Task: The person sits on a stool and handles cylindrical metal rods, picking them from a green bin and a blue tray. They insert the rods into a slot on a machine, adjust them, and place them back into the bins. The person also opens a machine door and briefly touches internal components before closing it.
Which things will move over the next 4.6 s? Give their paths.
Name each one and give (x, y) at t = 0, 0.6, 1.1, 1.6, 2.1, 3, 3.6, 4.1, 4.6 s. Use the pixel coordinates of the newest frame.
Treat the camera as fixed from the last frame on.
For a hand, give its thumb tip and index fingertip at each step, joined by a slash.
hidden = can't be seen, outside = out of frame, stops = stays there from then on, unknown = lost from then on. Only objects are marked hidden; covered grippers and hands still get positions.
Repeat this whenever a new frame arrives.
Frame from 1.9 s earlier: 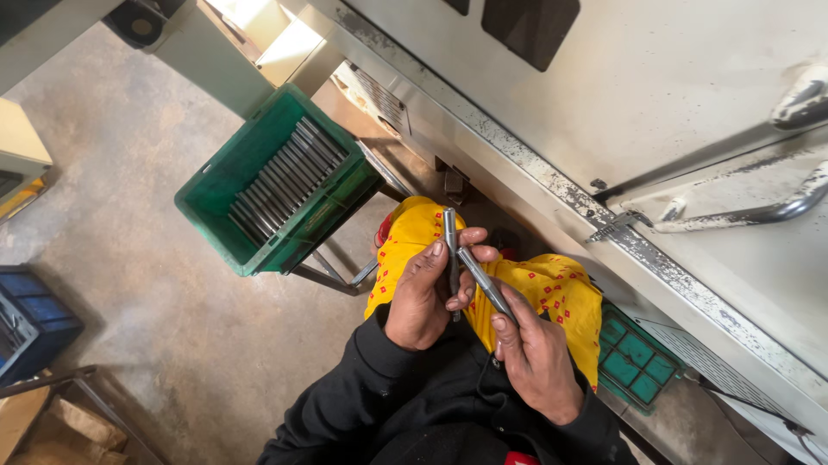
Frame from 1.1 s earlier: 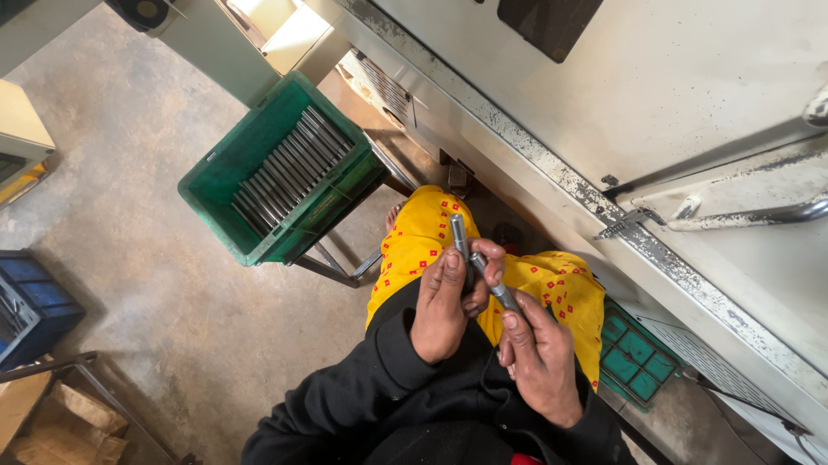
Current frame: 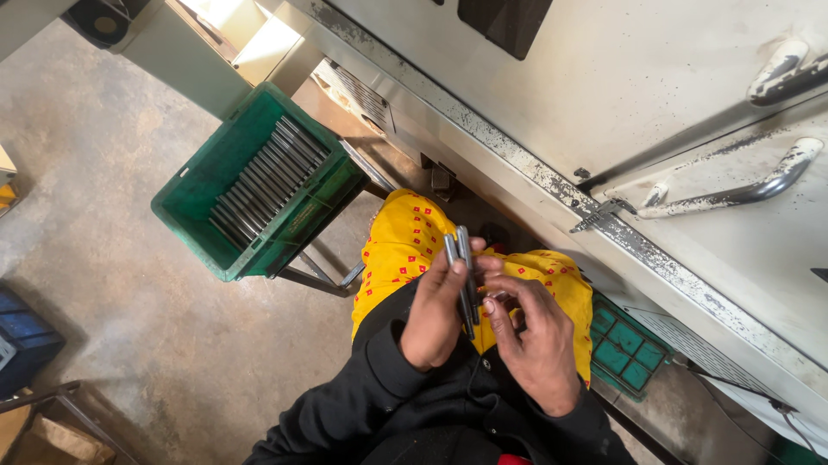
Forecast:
shiny steel rod: (459, 284) (441, 282) (449, 285) (463, 292) (491, 281) (498, 309) (442, 263) (272, 160) hidden
shiny steel rod: (471, 275) (513, 284) (486, 302) (487, 289) (507, 283) (512, 312) (450, 260) (279, 155) hidden
left hand: (458, 263)/(479, 246) (422, 247)/(464, 231) (427, 256)/(475, 255) (449, 274)/(482, 242) (457, 266)/(478, 243) (494, 322)/(508, 298) (443, 252)/(462, 245) (257, 144)/(268, 140) (299, 162)/(303, 158)
right hand: (489, 301)/(494, 280) (522, 310)/(508, 296) (498, 326)/(501, 296) (499, 312)/(502, 294) (494, 291)/(485, 297) (484, 309)/(477, 298) (469, 312)/(477, 272) (483, 332)/(480, 301) (481, 324)/(480, 298)

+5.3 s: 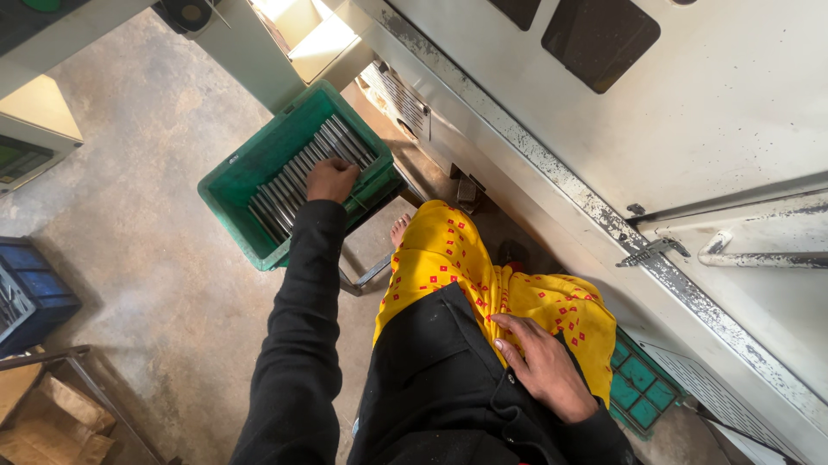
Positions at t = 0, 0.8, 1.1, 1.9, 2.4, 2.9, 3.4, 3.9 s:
left hand: (355, 167)/(349, 171) (346, 163)/(348, 156) (352, 154)/(349, 146) (368, 140)/(364, 136) (371, 137)/(368, 128) (438, 152)/(443, 143) (530, 294)/(535, 288) (515, 297)/(513, 291)
right hand: (499, 343)/(497, 317) (501, 341)/(500, 315) (617, 316)/(626, 300) (763, 286)/(736, 288) (761, 295)/(733, 293) (772, 283)/(739, 282) (772, 283)/(736, 280) (780, 286)/(734, 282)

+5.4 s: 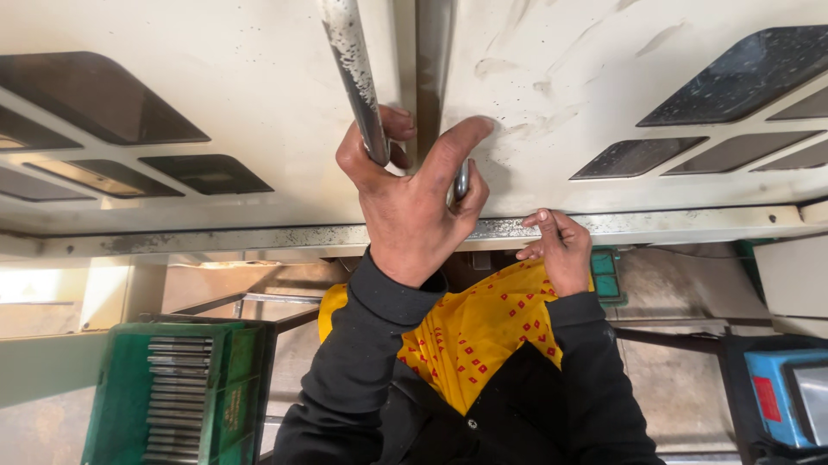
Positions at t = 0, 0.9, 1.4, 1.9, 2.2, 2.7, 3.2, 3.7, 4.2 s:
left hand: (455, 171)/(476, 139) (475, 165)/(471, 149) (455, 151)/(452, 133) (444, 143)/(452, 121) (471, 142)/(456, 114) (425, 127)/(403, 115) (425, 124)/(404, 117) (416, 118)/(394, 120) (393, 127)/(375, 119)
right hand: (544, 211)/(528, 223) (544, 219)/(531, 222) (540, 216)/(528, 219) (563, 267)/(554, 264) (658, 354)/(649, 350) outside outside outside outside

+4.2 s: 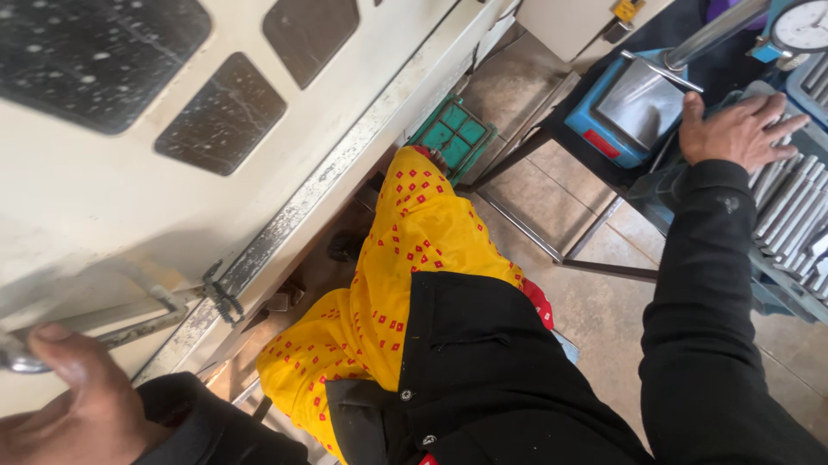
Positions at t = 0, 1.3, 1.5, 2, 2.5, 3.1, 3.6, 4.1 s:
shiny steel rod: hidden hidden hidden hidden hidden (681, 125) (513, 265) (414, 282)
left hand: (51, 358)/(30, 368) (44, 361)/(19, 363) (45, 360)/(17, 363) (39, 361)/(8, 362) (35, 368)/outside (55, 371)/(5, 372) (454, 309)/(437, 261) (424, 291)/(430, 293)
right hand: (694, 97)/(775, 97) (740, 130)/(760, 106) (749, 127)/(764, 101) (733, 102)/(731, 91) (696, 115)/(697, 100) (690, 101)/(704, 93) (535, 269)/(530, 246) (703, 102)/(703, 96)

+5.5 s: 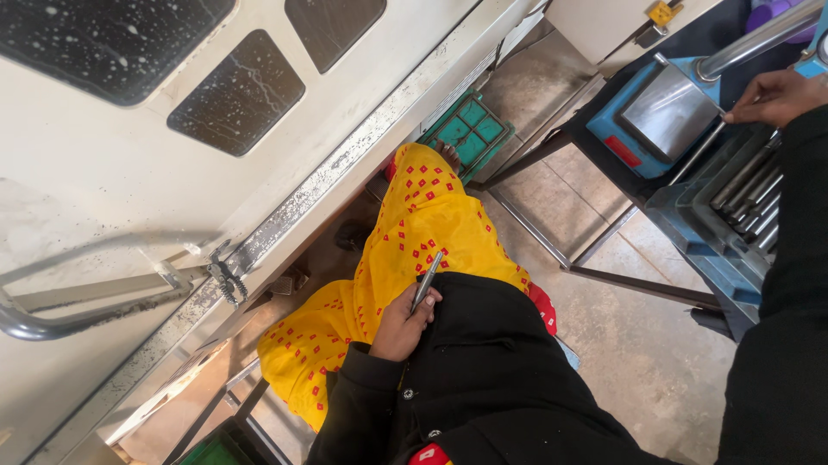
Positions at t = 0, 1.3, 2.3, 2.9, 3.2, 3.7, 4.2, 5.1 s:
shiny steel rod: (424, 284) (386, 301) (344, 334) (359, 299) stops
shiny steel rod: (700, 151) (470, 234) (463, 304) (694, 134) (714, 126) (718, 117) (727, 127) (754, 99)
left hand: (433, 297)/(438, 300) (379, 294)/(405, 274) (349, 328)/(375, 301) (363, 295)/(368, 276) stops
right hand: (713, 112)/(734, 113) (532, 219)/(533, 211) (440, 279)/(442, 274) (662, 143)/(667, 133) (684, 138)/(691, 133) (671, 138)/(684, 133) (676, 144)/(685, 139) (698, 116)/(707, 116)

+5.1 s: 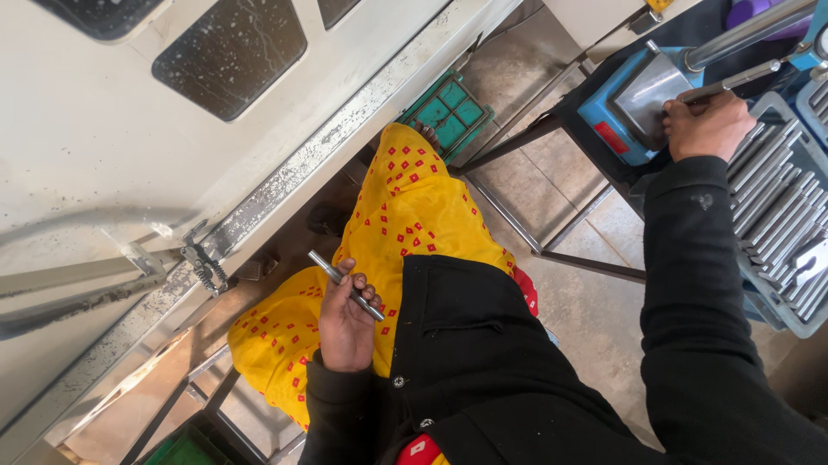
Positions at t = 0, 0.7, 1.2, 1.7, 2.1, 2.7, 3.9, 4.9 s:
shiny steel rod: (347, 285) (344, 284) (377, 267) (409, 262) (453, 251) (695, 114) (724, 84) (512, 202)
shiny steel rod: (722, 87) (721, 79) (387, 292) (383, 299) (397, 304) (355, 304) (353, 304) (365, 294)
left hand: (345, 279)/(350, 262) (341, 281)/(345, 261) (366, 271)/(381, 251) (361, 272)/(374, 253) (382, 271)/(395, 259) (334, 279)/(341, 264) (330, 282)/(334, 269) (333, 273)/(351, 256)
right hand: (671, 102)/(679, 102) (681, 98)/(697, 89) (411, 303)/(414, 282) (441, 269)/(434, 250) (438, 266)/(433, 253) (668, 119)/(673, 118) (673, 102)/(681, 102) (502, 191)/(488, 189)

